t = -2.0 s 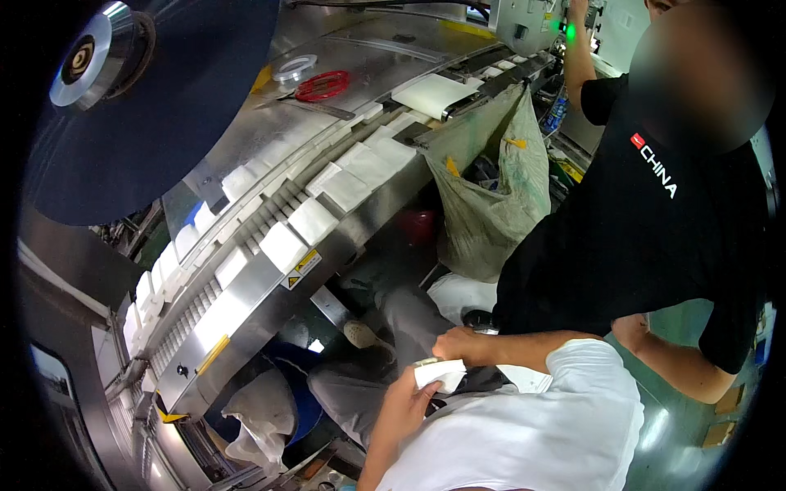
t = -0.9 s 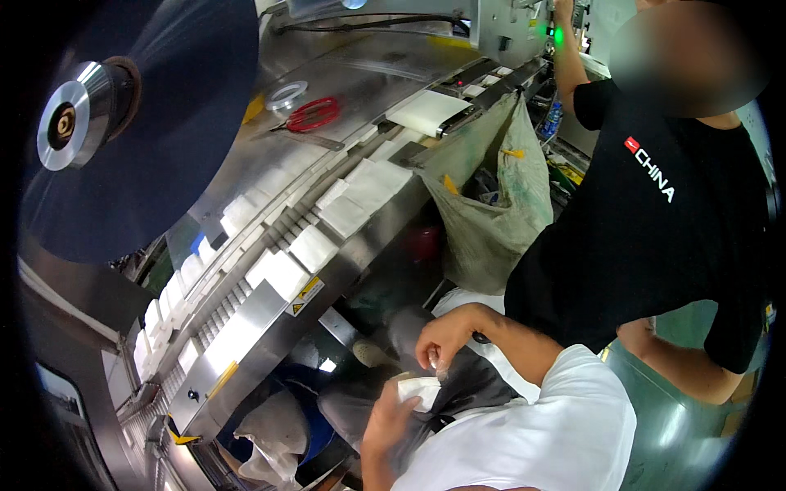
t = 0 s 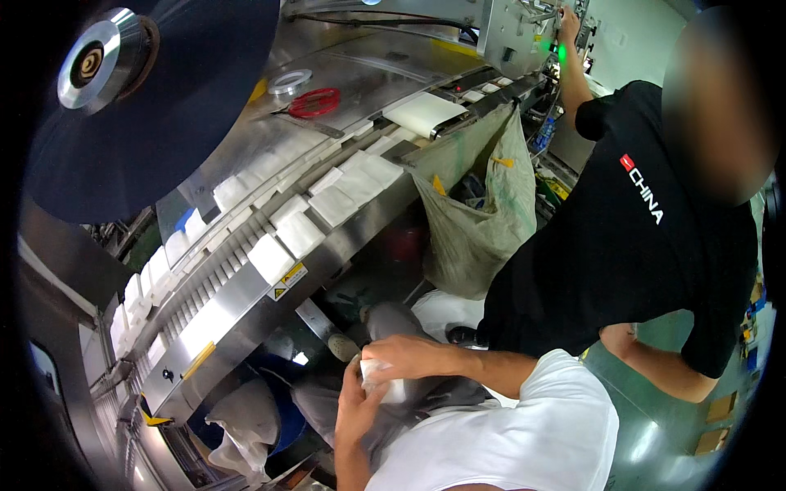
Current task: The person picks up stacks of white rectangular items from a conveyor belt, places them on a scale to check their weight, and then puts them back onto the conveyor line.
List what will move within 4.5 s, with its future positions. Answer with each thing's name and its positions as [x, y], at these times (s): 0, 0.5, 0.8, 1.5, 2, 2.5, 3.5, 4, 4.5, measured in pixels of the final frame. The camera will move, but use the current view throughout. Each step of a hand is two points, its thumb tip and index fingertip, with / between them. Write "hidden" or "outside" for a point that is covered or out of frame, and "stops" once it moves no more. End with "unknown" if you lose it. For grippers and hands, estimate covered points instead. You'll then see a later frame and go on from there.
stack of white folded wipes: [384, 381] [375, 379] [372, 373] [335, 409] outside outside stops
stack of white folded wipes: hidden hidden hidden hidden hidden hidden hidden outside [332, 415]
left hand: [388, 384]/[366, 359] [375, 391]/[364, 374] [370, 383]/[355, 366] [338, 411]/[325, 401] outside outside unknown
right hand: [371, 380]/[368, 361] [362, 371]/[366, 358] [360, 366]/[367, 356] [325, 391]/[327, 380] [323, 353]/[330, 365] [307, 431]/[310, 429] [315, 451]/[310, 450] outside [376, 416]/[363, 418]

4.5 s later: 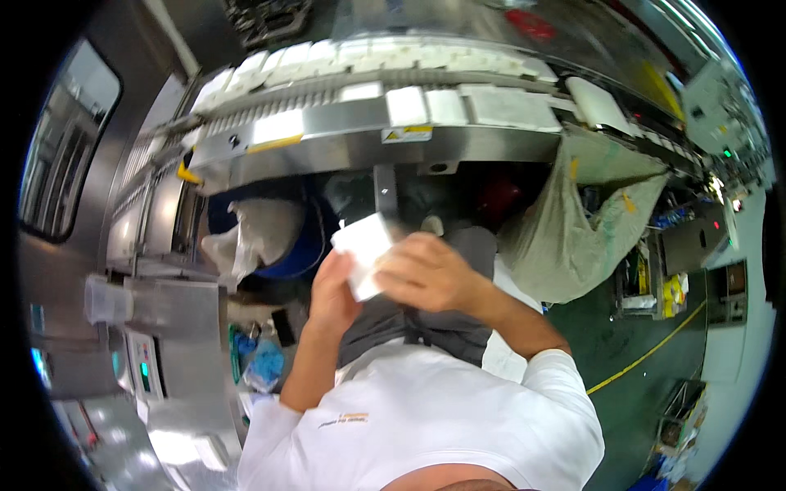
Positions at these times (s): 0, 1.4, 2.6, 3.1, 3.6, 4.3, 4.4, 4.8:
stack of white folded wipes: [366, 254] [409, 240] [154, 351] [127, 379] [127, 379] [116, 379] [115, 362] [294, 244]
left hand: [343, 252]/[367, 236] [407, 252]/[403, 227] [157, 356]/[150, 347] [121, 381]/[130, 389] [117, 390]/[134, 392] [106, 364]/[99, 365] [107, 355]/[100, 354] [275, 248]/[262, 227]
right hand: [397, 287]/[387, 279] [429, 230]/[429, 202] [281, 281]/[276, 281] [301, 275]/[297, 278] [322, 272]/[318, 274] [298, 273]/[302, 272] [291, 269]/[295, 267] [309, 248]/[307, 227]

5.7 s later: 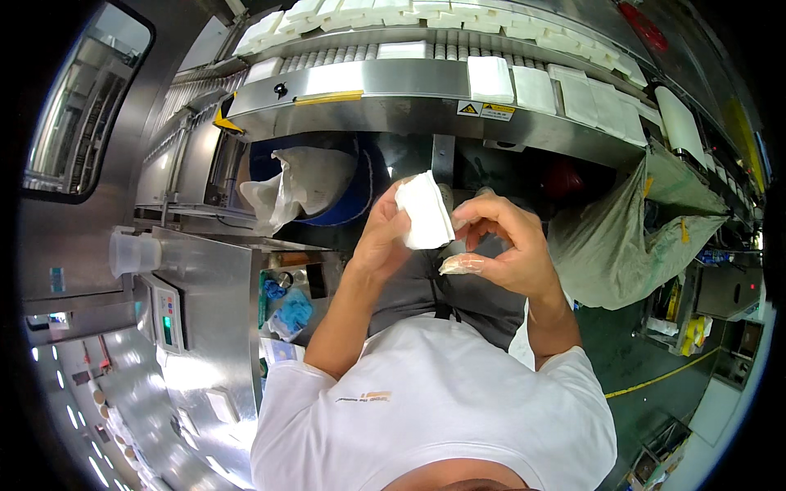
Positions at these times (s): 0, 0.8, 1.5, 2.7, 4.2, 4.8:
stack of white folded wipes: [424, 211] [421, 202] [439, 208] [437, 213] [347, 235] [138, 333]
left hand: [409, 217]/[423, 182] [410, 209]/[425, 182] [434, 209]/[457, 181] [427, 213]/[455, 179] [345, 244]/[318, 210] [140, 323]/[138, 328]
right hand: [449, 269]/[458, 216] [443, 242]/[444, 213] [448, 256]/[462, 214] [444, 260]/[461, 220] [367, 243]/[377, 229] [355, 270]/[343, 261]

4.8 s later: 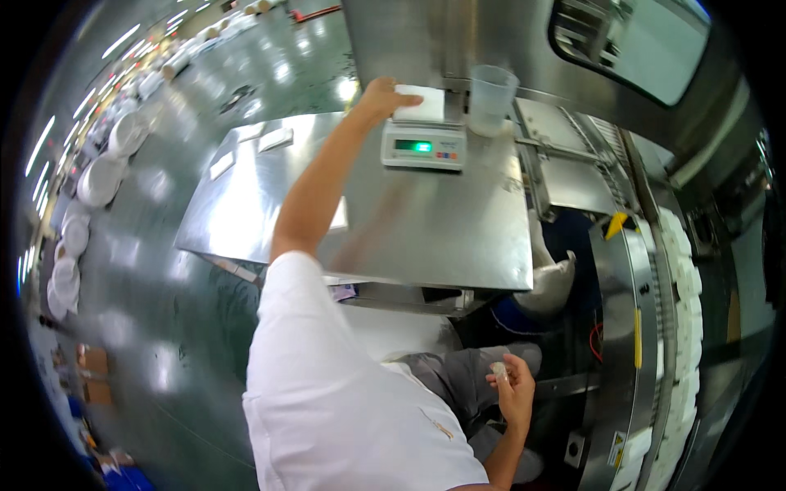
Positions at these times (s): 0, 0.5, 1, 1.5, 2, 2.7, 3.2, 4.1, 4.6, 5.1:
stack of white folded wipes: [338, 215] [338, 215] [338, 215] [338, 215] [338, 215] [338, 215] [338, 215] [320, 216] [529, 358] [557, 428]
stack of white folded wipes: [419, 103] [407, 106] [402, 106] [423, 102] [567, 382] [638, 403] [644, 415] stops
left hand: [422, 103]/[407, 92] [405, 92]/[393, 104] [396, 92]/[387, 108] [423, 93]/[422, 79] [573, 379]/[601, 360] [645, 409]/[661, 401] [605, 384]/[623, 364] [331, 226]/[336, 198] [511, 373]/[534, 354] [541, 421]/[556, 411]
right hand: [499, 371]/[504, 357] [505, 365]/[510, 355] [495, 373]/[498, 369] [517, 366]/[520, 363] [570, 399]/[571, 378] [582, 426]/[585, 419] [562, 416]/[560, 408] [503, 367]/[504, 356] [507, 388]/[552, 364] [548, 438]/[566, 434]

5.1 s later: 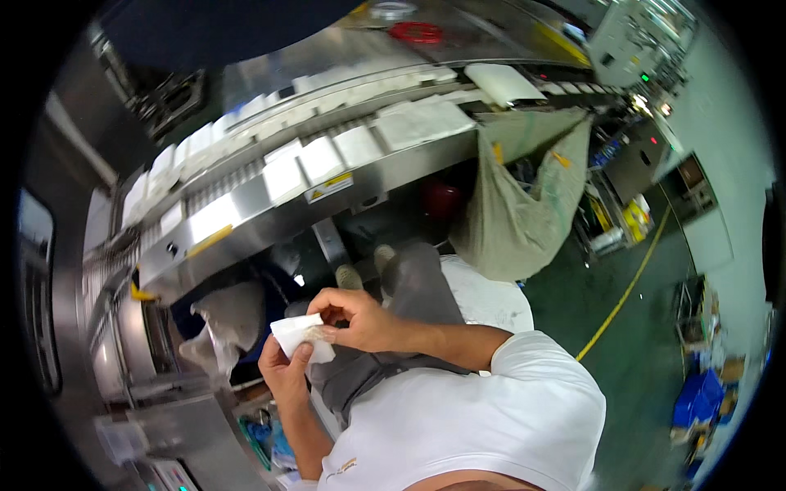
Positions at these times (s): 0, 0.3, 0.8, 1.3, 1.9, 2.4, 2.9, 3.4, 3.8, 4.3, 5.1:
stack of white folded wipes: [302, 338] [296, 375] [223, 456] [219, 433] [215, 448] stops
stack of white folded wipes: outside outside outside outside outside [297, 343] [362, 284] [342, 280] [344, 286] [350, 303] [364, 313]
left hand: [309, 348]/[295, 331] [303, 382]/[285, 368] outside outside outside [305, 359]/[282, 339] [346, 291]/[352, 263] [348, 302]/[332, 263] [352, 306]/[336, 269] [337, 306]/[326, 282] [336, 317]/[338, 291]
right hand: [318, 339]/[307, 318] [299, 370]/[287, 354] [212, 441]/[210, 435] [207, 410]/[199, 401] [227, 429]/[218, 415] [308, 343]/[285, 313] [372, 264]/[350, 236] [361, 280]/[355, 270] [356, 270]/[354, 255] [364, 315]/[348, 279] [373, 291]/[356, 271]

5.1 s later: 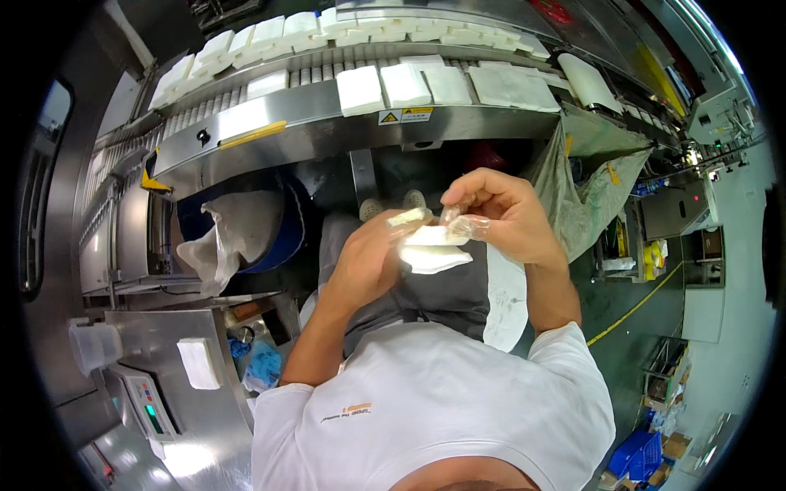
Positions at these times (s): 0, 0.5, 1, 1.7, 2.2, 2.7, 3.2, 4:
stack of white folded wipes: [199, 363] [199, 363] [199, 363] [199, 363] [202, 366] [205, 361] [224, 307] [324, 262]
stack of white folded wipes: [434, 248] [424, 227] [382, 252] [208, 456] stops
left hand: [397, 244]/[415, 217] [401, 239]/[400, 211] [361, 267]/[356, 257] [198, 461]/[189, 460] [212, 391]/[185, 388] [210, 367]/[191, 359] [220, 316]/[201, 297] [335, 273]/[298, 244]
right hand: [460, 227]/[450, 201] [445, 232]/[436, 203] [382, 234]/[373, 218] [198, 347]/[194, 338] [202, 340]/[191, 331] [205, 339]/[194, 330] [224, 303]/[225, 286] [347, 247]/[346, 221]

